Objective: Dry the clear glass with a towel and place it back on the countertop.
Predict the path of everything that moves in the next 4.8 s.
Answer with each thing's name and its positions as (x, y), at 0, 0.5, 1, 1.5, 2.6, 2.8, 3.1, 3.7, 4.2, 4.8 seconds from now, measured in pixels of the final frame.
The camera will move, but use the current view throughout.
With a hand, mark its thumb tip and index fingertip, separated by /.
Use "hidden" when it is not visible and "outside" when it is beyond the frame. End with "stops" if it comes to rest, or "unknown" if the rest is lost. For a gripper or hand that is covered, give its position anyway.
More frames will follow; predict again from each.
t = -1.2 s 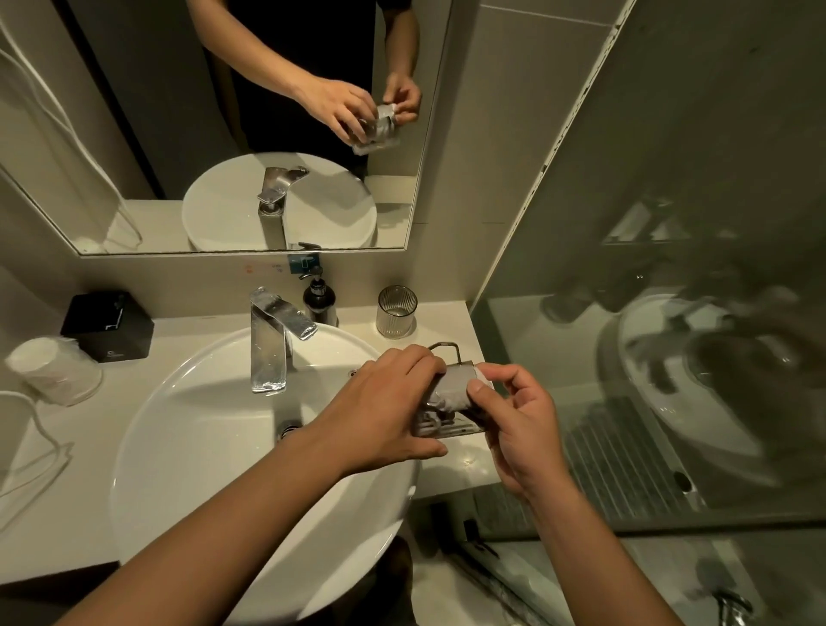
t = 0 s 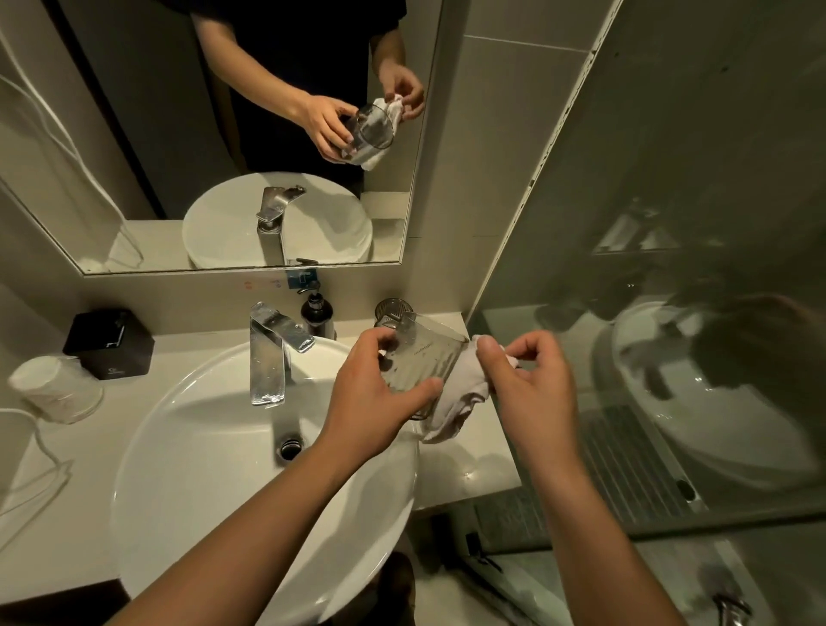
small white towel: (461, 390) (471, 345) (476, 365) (464, 352) (474, 354) (462, 350) (460, 377) (492, 335) (464, 392) (444, 339)
left hand: (438, 383)/(401, 335) (445, 369)/(412, 342) (425, 362)/(406, 338) (432, 358)/(431, 349) (437, 366)/(403, 341) (451, 361)/(402, 333) (426, 344)/(394, 335) (433, 354)/(420, 333) (450, 361)/(411, 329) (462, 365)/(410, 312)
right hand: (485, 336)/(505, 356) (473, 357)/(494, 305) (489, 353)/(480, 322) (466, 368)/(493, 311) (472, 361)/(495, 315) (462, 366)/(484, 316) (468, 387)/(477, 333) (502, 326)/(505, 287) (488, 346)/(472, 314) (464, 351)/(461, 302)

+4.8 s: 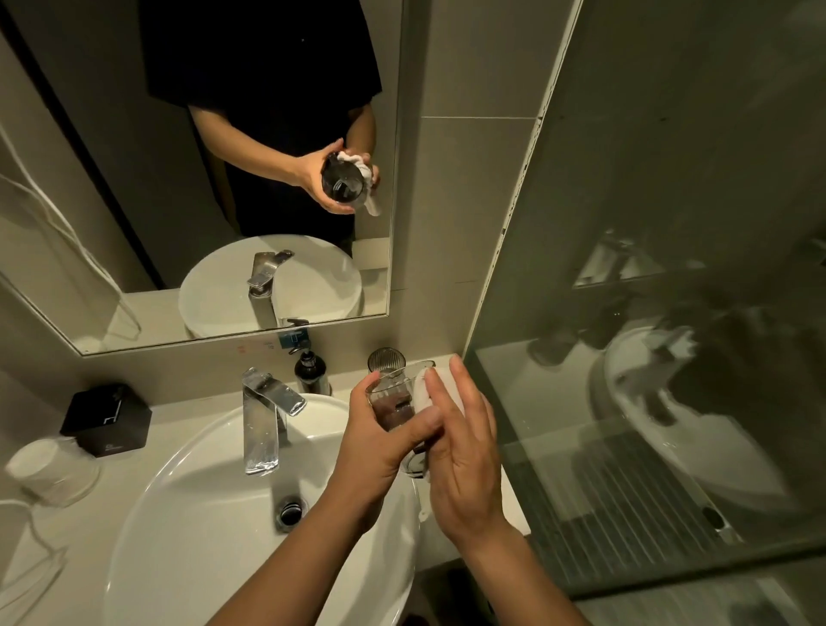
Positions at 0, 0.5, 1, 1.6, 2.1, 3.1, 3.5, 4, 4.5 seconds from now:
clear ribbed glass mug with handle: (405, 413) (419, 419) (435, 414) (435, 418) (452, 416) (436, 394) (429, 392) (446, 368) (459, 355)
small white towel: (423, 398) (448, 414) (471, 414) (467, 418) (456, 487) (491, 478) (460, 495) (474, 505) (474, 505)
left hand: (443, 422)/(394, 370) (427, 415)/(410, 375) (406, 412)/(423, 380) (446, 419)/(408, 380) (457, 424)/(421, 371) (452, 419)/(416, 365) (448, 417)/(411, 367) (441, 381)/(427, 358) (422, 384)/(440, 355)
right hand: (443, 409)/(437, 360) (459, 403)/(459, 361) (484, 383)/(476, 351) (478, 381)/(463, 355) (475, 395)/(437, 396) (483, 462)/(477, 431) (447, 488)/(446, 453) (446, 418)/(463, 364) (442, 371)/(465, 349)

